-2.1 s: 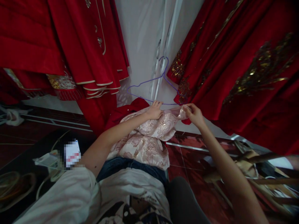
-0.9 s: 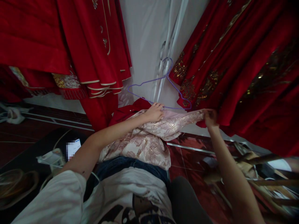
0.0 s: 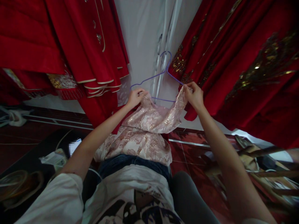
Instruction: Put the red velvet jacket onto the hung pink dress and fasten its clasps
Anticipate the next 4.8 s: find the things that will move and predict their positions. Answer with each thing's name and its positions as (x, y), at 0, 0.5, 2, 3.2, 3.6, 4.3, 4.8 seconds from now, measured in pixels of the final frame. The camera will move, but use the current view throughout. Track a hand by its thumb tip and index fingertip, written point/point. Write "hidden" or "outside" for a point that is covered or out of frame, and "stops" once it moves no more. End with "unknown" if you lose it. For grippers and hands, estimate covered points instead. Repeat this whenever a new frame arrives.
red velvet jacket: (123, 116) (123, 116) (123, 116) (119, 114) (120, 98) (142, 91) (140, 85)
left hand: (147, 93)/(146, 95) (127, 90)/(127, 92) (127, 93)/(127, 94) (131, 101)/(132, 101) (132, 68)/(129, 68) (149, 88)/(150, 85) (139, 96)/(140, 92)

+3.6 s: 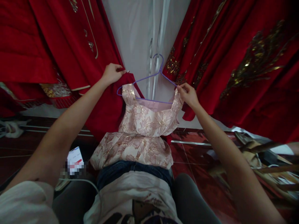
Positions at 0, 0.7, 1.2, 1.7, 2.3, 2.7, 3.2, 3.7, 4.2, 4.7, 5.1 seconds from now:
pink brocade dress: (144, 134) (147, 134) (141, 135) (141, 136) (138, 134) (140, 133) (142, 135) (142, 136) (142, 136) (143, 135) (140, 142)
red velvet jacket: (114, 103) (133, 95) (132, 89) (141, 89) (152, 89) (156, 89) (156, 90) (152, 91) (155, 91) (151, 91) (153, 100)
left hand: (125, 72)/(122, 72) (142, 91)/(144, 87) (134, 100)/(135, 96) (132, 101)/(133, 97) (127, 100)/(127, 95) (129, 99)/(127, 92) (136, 103)/(134, 99) (135, 106)/(135, 101) (136, 108)/(137, 104) (140, 107)/(142, 104) (144, 110)/(144, 109)

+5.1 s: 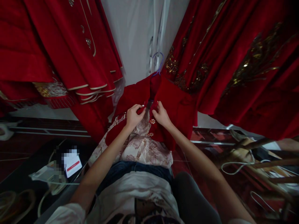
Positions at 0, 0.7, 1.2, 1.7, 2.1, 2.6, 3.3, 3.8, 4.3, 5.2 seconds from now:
red velvet jacket: (155, 100) (153, 99) (152, 98) (154, 101) (154, 101) (154, 101) (151, 106) (146, 105) (150, 106) (147, 104)
left hand: (144, 110)/(145, 109) (149, 103)/(149, 100) (150, 103)/(150, 98) (153, 102)/(153, 100) (155, 102)/(153, 101) (154, 103)/(154, 102) (139, 126)/(142, 119) (146, 124)/(147, 118) (144, 127)/(145, 122) (134, 107)/(133, 107)
right hand: (152, 111)/(154, 106) (155, 108)/(155, 101) (156, 98)/(156, 99) (157, 99)/(157, 97) (156, 100)/(156, 97) (156, 101)/(156, 97) (160, 119)/(160, 118) (158, 112)/(159, 113) (139, 112)/(141, 112) (138, 113)/(140, 107)

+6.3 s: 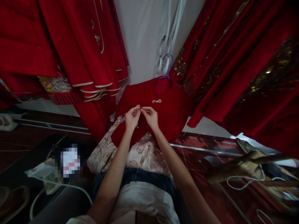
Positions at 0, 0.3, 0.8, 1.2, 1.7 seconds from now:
left hand: (140, 110)/(140, 106) (140, 110)/(140, 107) (139, 112)/(140, 109) (134, 124)/(139, 122) (137, 129)/(139, 129)
right hand: (142, 109)/(142, 108) (142, 109)/(142, 108) (144, 109)/(141, 109) (152, 127)/(149, 125) (146, 131)/(148, 129)

